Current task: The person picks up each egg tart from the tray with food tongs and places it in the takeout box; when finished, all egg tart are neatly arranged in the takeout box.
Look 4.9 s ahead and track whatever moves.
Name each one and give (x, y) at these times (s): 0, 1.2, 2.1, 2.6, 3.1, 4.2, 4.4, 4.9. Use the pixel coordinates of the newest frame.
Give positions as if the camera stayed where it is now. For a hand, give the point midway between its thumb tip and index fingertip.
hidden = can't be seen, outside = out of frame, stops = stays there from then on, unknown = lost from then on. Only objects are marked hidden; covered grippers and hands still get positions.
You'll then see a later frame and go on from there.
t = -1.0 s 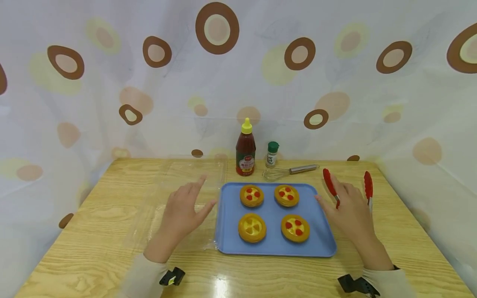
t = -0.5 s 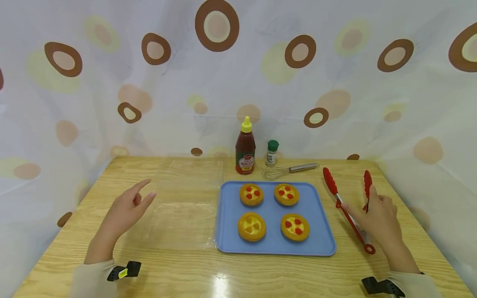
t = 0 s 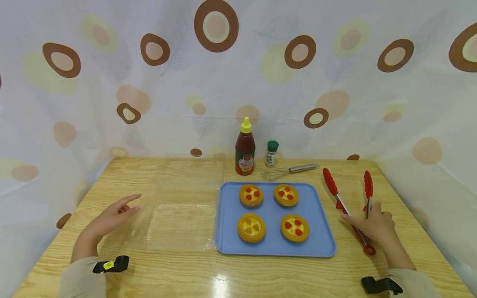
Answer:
red-tipped metal food tongs: (346, 211) (342, 196) (315, 195) (286, 204) (276, 204) (266, 207) (265, 206) (249, 204)
egg tart with red fruit topping: (251, 195) (251, 195) (251, 195) (251, 195) (251, 195) (251, 195) (250, 192) (226, 188)
right hand: (360, 206) (356, 202) (345, 191) (312, 198) (298, 199) (289, 201) (289, 200) (272, 198)

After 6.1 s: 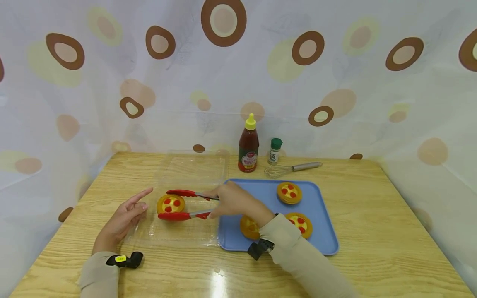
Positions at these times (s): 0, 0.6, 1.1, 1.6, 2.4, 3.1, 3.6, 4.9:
red-tipped metal food tongs: (195, 214) (193, 214) (191, 222) (197, 219) (234, 219) (290, 210) (308, 209) (313, 209)
right hand: (212, 203) (208, 203) (207, 206) (216, 203) (252, 203) (307, 200) (325, 200) (326, 205)

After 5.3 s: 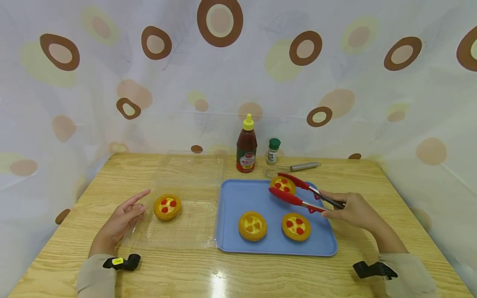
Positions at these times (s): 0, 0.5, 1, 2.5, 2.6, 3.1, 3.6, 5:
red-tipped metal food tongs: (308, 205) (282, 203) (239, 210) (218, 212) (218, 212) (217, 219) (223, 214) (283, 240)
egg tart with red fruit topping: (282, 185) (254, 185) (210, 197) (197, 206) stops
right hand: (322, 201) (298, 197) (256, 201) (231, 201) (231, 201) (230, 202) (241, 200) (299, 224)

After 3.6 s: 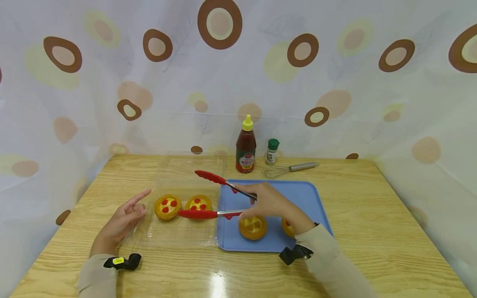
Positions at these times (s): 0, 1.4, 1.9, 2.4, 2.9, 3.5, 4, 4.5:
red-tipped metal food tongs: (223, 214) (282, 238) (283, 238) (284, 237) (286, 231) (268, 218) (230, 221) (206, 224)
egg tart with yellow fruit topping: (253, 226) (253, 226) (253, 226) (253, 224) (254, 217) (234, 203) (196, 211) (175, 220)
right hand: (241, 199) (298, 222) (297, 223) (297, 225) (300, 221) (285, 208) (247, 209) (223, 210)

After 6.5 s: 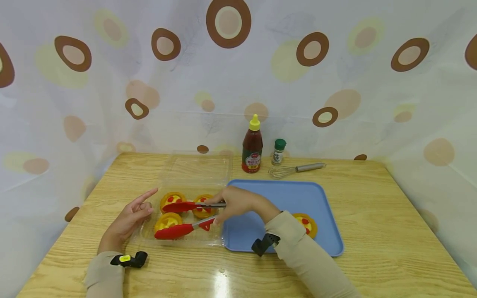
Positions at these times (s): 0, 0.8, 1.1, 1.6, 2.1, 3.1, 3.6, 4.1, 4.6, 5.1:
red-tipped metal food tongs: (198, 225) (216, 230) (235, 229) (280, 227) (313, 235) (332, 246) (333, 243) (330, 236) (315, 224) (280, 217)
egg tart with red fruit topping: (306, 224) (306, 224) (306, 224) (306, 224) (306, 224) (306, 224) (303, 227) (300, 221) (285, 210) (249, 205)
right hand: (215, 211) (232, 213) (251, 211) (294, 209) (327, 220) (346, 233) (346, 233) (343, 226) (330, 215) (295, 206)

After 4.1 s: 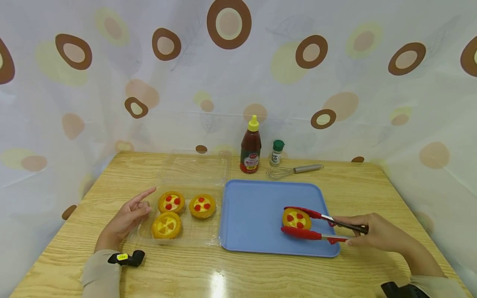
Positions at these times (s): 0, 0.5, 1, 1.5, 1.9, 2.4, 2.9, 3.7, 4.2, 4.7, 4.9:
red-tipped metal food tongs: (326, 237) (312, 224) (278, 217) (244, 215) (231, 220) (225, 224) (225, 224) (227, 223) (229, 221) (246, 216) (260, 220)
egg tart with red fruit topping: (297, 220) (282, 209) (247, 203) (214, 207) (204, 215) (200, 221) (200, 222) (203, 225) stops
right hand: (340, 227) (327, 215) (293, 206) (260, 205) (248, 209) (242, 212) (241, 212) (242, 209) (244, 207) (261, 202) (274, 205)

